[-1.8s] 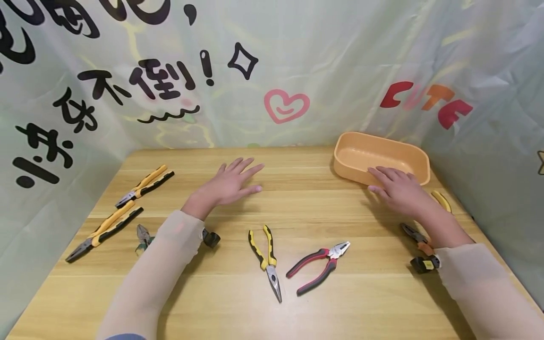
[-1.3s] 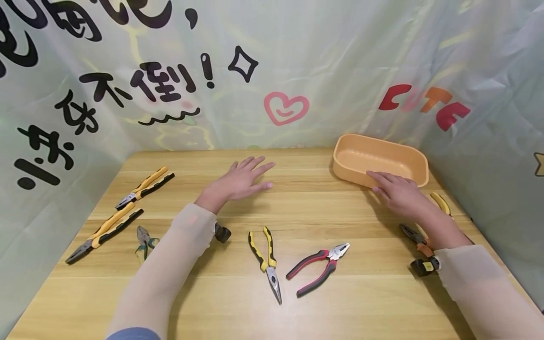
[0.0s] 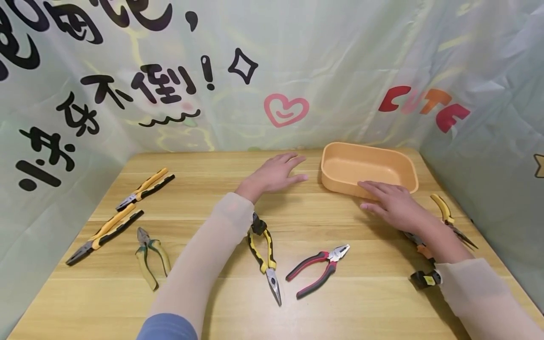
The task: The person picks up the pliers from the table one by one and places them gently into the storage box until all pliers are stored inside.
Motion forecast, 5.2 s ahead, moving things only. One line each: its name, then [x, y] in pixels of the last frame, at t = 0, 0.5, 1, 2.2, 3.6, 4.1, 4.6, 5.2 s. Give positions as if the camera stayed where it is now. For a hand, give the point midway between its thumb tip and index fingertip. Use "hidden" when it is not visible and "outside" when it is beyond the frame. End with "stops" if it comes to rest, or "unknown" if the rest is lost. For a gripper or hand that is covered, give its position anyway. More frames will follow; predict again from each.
orange plastic storage box: [369, 170] [367, 172] [363, 175] [356, 177] [342, 183] [338, 184] [334, 184] [322, 185]
right hand: [366, 195] [364, 199] [361, 203] [384, 190] [387, 192] [382, 191] [378, 191] [364, 190]

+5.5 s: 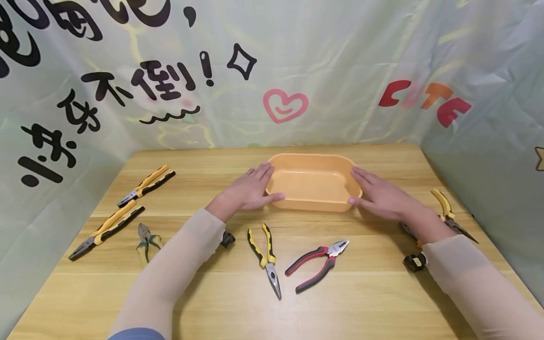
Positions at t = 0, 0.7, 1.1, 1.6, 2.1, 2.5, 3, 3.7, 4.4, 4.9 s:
orange plastic storage box: [314, 181] [298, 184] [293, 185] [285, 185] [282, 186] stops
right hand: [357, 186] [341, 188] [336, 188] [330, 188] [327, 191] stops

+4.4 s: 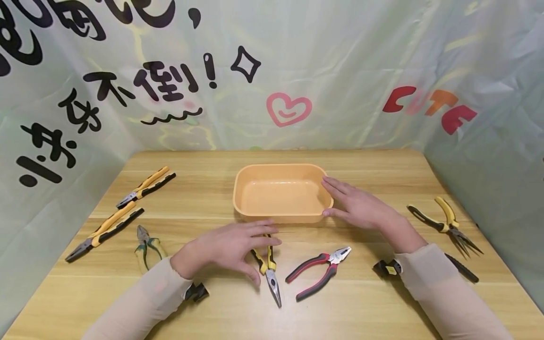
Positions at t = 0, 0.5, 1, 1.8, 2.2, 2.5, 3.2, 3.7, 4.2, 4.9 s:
yellow and black needle-nose pliers: [268, 267] [268, 267] [266, 268] [265, 260] [264, 255] [267, 250] [265, 230] [266, 206] [271, 191] [277, 182]
left hand: [275, 264] [271, 271] [271, 269] [271, 261] [269, 256] [270, 250] [268, 232] [269, 208] [274, 194] [281, 185]

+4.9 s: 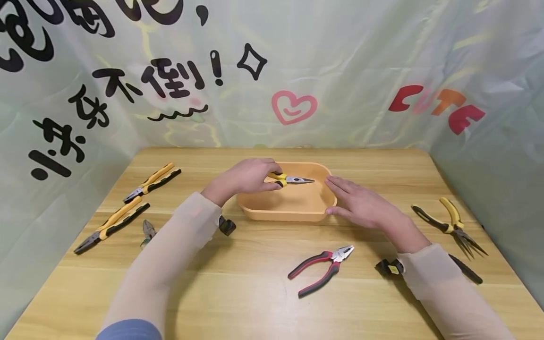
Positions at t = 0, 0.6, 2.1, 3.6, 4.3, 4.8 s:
left hand: [286, 183] [290, 182] [291, 178] [300, 185] [308, 190] [313, 201]

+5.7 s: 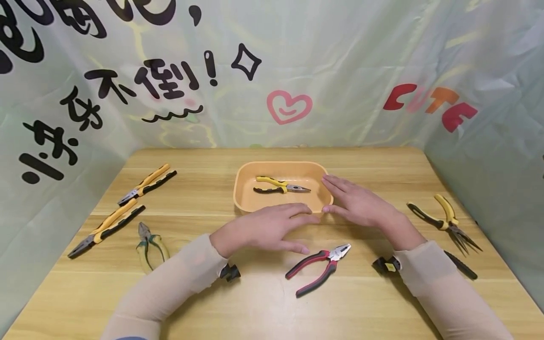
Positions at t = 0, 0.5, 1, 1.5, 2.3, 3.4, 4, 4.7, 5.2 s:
red and black combination pliers: [320, 266] [320, 266] [320, 266] [321, 266] [317, 264] [316, 261] [308, 261] [304, 261] [301, 259]
left hand: [319, 235] [324, 248] [329, 269] [329, 285] [315, 282] [318, 268] [309, 263] stops

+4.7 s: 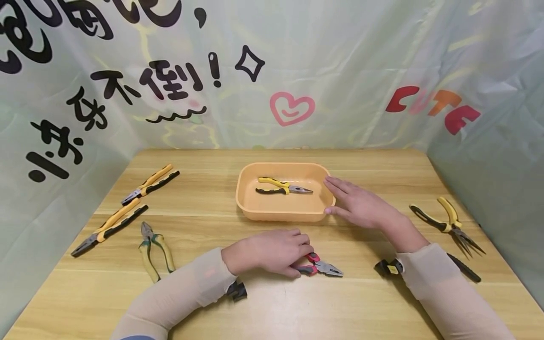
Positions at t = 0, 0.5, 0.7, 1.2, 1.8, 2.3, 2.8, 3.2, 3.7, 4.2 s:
red and black combination pliers: [306, 262] [302, 259] [301, 259] [304, 256] [303, 245] [300, 234] [295, 223] [291, 215] [286, 205] [282, 200]
left hand: [311, 265] [308, 262] [307, 261] [311, 258] [309, 248] [305, 235] [300, 225] [296, 217] [291, 207] [287, 201]

